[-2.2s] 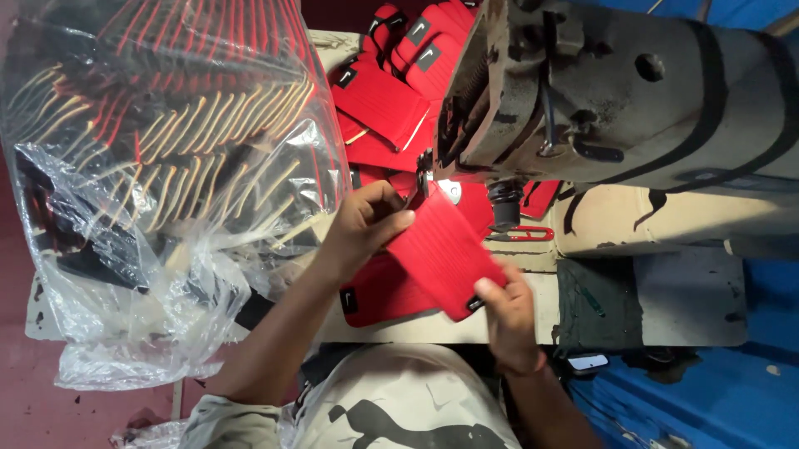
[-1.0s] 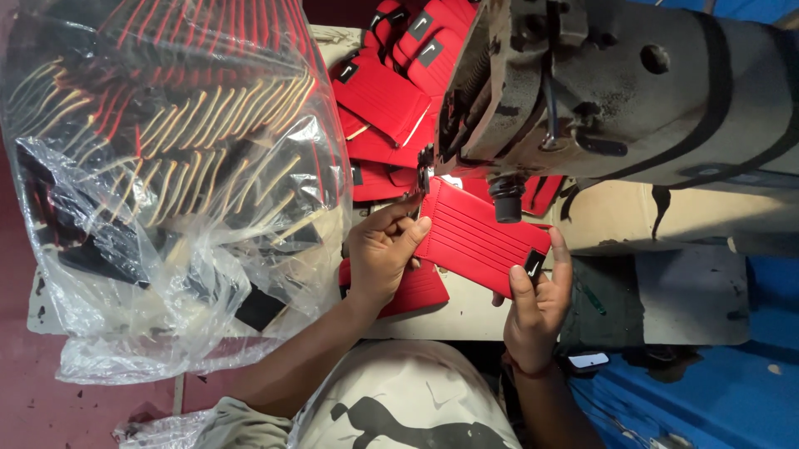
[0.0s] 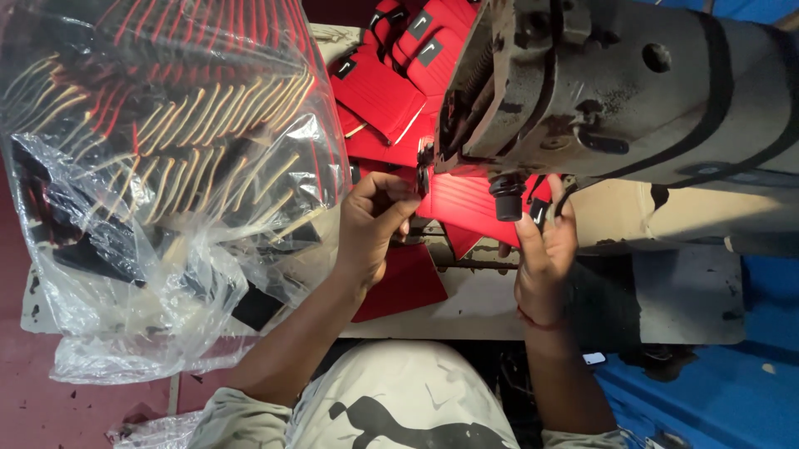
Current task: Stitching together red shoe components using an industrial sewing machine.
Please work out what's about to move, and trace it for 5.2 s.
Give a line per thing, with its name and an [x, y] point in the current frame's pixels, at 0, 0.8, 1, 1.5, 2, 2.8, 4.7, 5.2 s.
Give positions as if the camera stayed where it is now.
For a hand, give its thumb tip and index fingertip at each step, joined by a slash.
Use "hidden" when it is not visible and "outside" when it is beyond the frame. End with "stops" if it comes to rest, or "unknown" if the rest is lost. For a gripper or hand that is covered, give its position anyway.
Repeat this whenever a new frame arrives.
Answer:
red ribbed shoe strap with black logo tag: [481, 206] [455, 163] [396, 147] [391, 146] [389, 159] [371, 219] [368, 159] [366, 159]
left hand: [414, 198]/[404, 191] [415, 153]/[414, 165] [402, 192]/[403, 175] [393, 192]/[400, 191] [353, 170]/[383, 175] [393, 244]/[386, 223] [396, 183]/[397, 176] [403, 182]/[405, 179]
right hand: [524, 220]/[552, 178] [523, 177]/[532, 165] [486, 227]/[499, 198] [424, 272]/[422, 254] [420, 277]/[417, 262] [419, 279]/[417, 269] unknown

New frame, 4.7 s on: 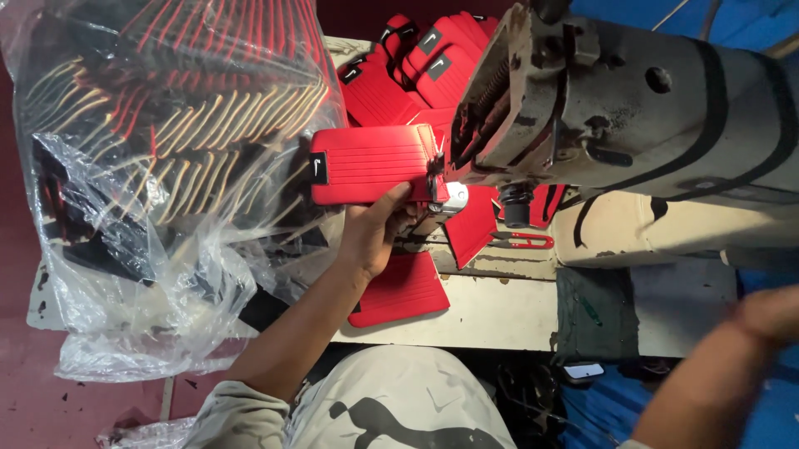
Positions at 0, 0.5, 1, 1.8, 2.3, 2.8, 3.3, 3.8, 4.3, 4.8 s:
red ribbed shoe strap with black logo tag: [377, 165] [377, 163] [381, 164] [377, 161] [384, 155] [419, 104] [403, 129] stops
red ribbed shoe strap with black logo tag: [402, 289] [402, 289] [402, 289] [402, 289] [402, 289] [402, 289] [402, 289] [408, 297] [364, 225] [370, 175]
left hand: [403, 188]/[405, 182] [411, 187]/[412, 185] [415, 187]/[416, 186] [411, 184]/[412, 182] [415, 184]/[414, 182] [421, 155]/[419, 149] [396, 201]/[378, 206] [447, 390]/[445, 365] [404, 232]/[401, 218] [402, 199]/[405, 196]

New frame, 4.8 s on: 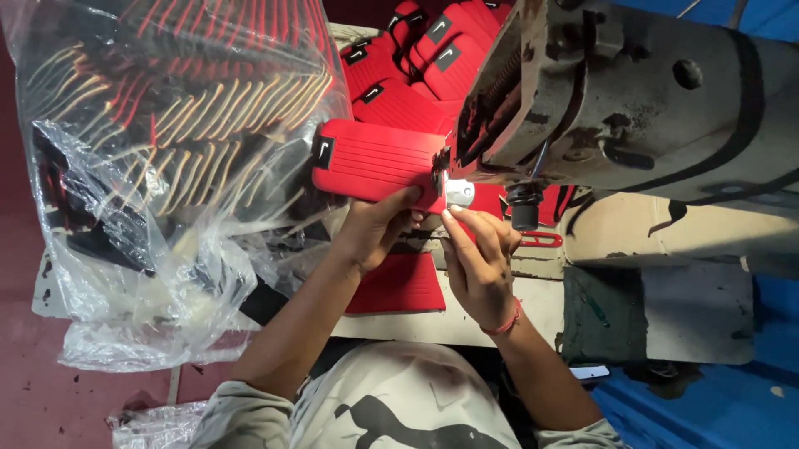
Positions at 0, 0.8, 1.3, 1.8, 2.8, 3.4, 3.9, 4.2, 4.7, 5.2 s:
red ribbed shoe strap with black logo tag: [381, 165] [382, 147] [371, 139] [369, 134] [381, 150] [374, 141] [362, 167] [421, 258] [404, 261] [407, 248]
left hand: [412, 190]/[415, 187] [414, 168]/[419, 163] [403, 175]/[405, 176] [398, 140]/[401, 128] [410, 143]/[415, 126] [294, 139]/[321, 113] [323, 195]/[300, 154] [340, 256]/[360, 243] [396, 213]/[400, 194] [397, 197]/[401, 182]
right hand: [446, 239]/[447, 214] [445, 247]/[448, 212] [527, 243]/[529, 233] [529, 183]/[535, 184] [484, 181]/[497, 174] [489, 241]/[494, 219] [463, 259]/[463, 240] [450, 277]/[462, 228] [431, 286]/[446, 232] [439, 268]/[449, 215]

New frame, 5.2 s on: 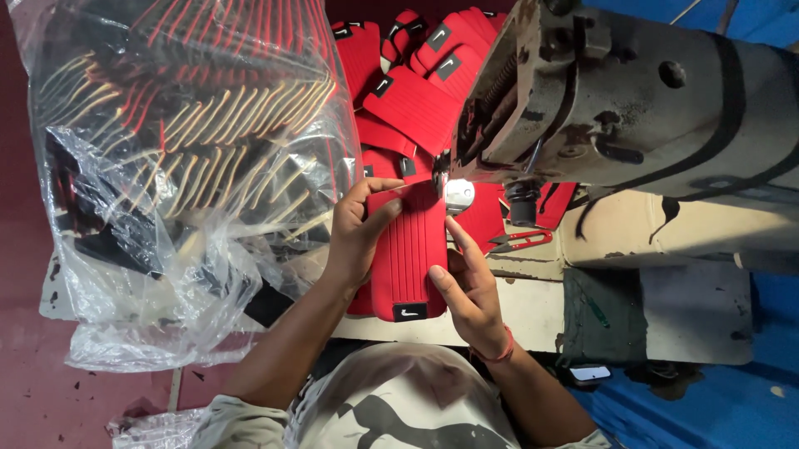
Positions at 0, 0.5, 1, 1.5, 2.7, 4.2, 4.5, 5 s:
red ribbed shoe strap with black logo tag: [407, 251] [408, 249] [492, 235] [492, 234] [473, 175] [409, 156] [402, 156] [399, 170]
left hand: [397, 201]/[401, 187] [389, 188]/[403, 185] [436, 234]/[433, 212] [434, 231]/[436, 211] [426, 156]/[431, 138] [402, 201]/[417, 206] [403, 198]/[407, 194] [374, 180]/[391, 177]
right hand: [438, 270]/[448, 219] [438, 269]/[448, 218] [530, 252]/[554, 212] [532, 249]/[552, 209] [536, 180]/[532, 163] [430, 271]/[433, 252] [434, 268]/[436, 250] [452, 276]/[453, 257]

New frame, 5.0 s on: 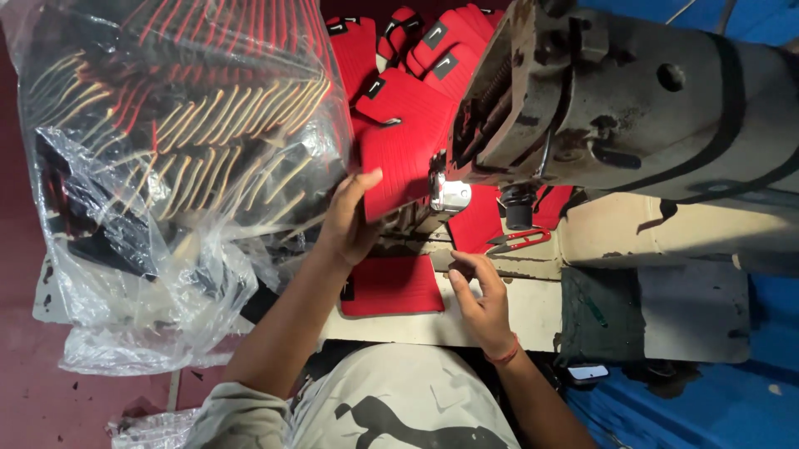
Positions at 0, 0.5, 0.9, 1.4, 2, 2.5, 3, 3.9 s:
red ribbed shoe strap with black logo tag: [397, 166] [379, 211] [379, 214] [376, 184] [373, 161] [374, 158] [427, 263] [488, 227]
left hand: [372, 177]/[389, 173] [403, 233]/[397, 201] [398, 231]/[395, 208] [400, 203]/[392, 180] [401, 179]/[389, 158] [351, 164]/[356, 153] [410, 304]/[410, 279] [423, 219]/[423, 212]
right hand: [452, 272]/[453, 254] [438, 285]/[436, 273] [444, 286]/[442, 272] [443, 285]/[442, 272] [440, 282]/[438, 270] [441, 284]/[439, 272] [454, 294]/[463, 237] [523, 252]/[547, 213]

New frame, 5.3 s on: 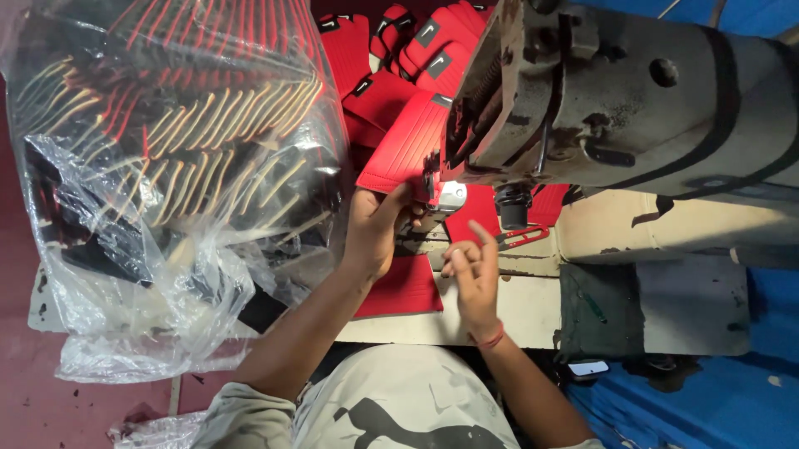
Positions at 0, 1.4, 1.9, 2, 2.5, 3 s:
red ribbed shoe strap with black logo tag: [409, 147] [369, 185] [365, 209] [366, 208] [373, 212] [373, 212]
left hand: [407, 187]/[418, 190] [375, 205]/[389, 188] [398, 224]/[381, 189] [399, 223]/[383, 190] [397, 229]/[385, 204] [396, 226]/[388, 209]
right hand: [458, 255]/[470, 225] [573, 276]/[590, 273] unknown

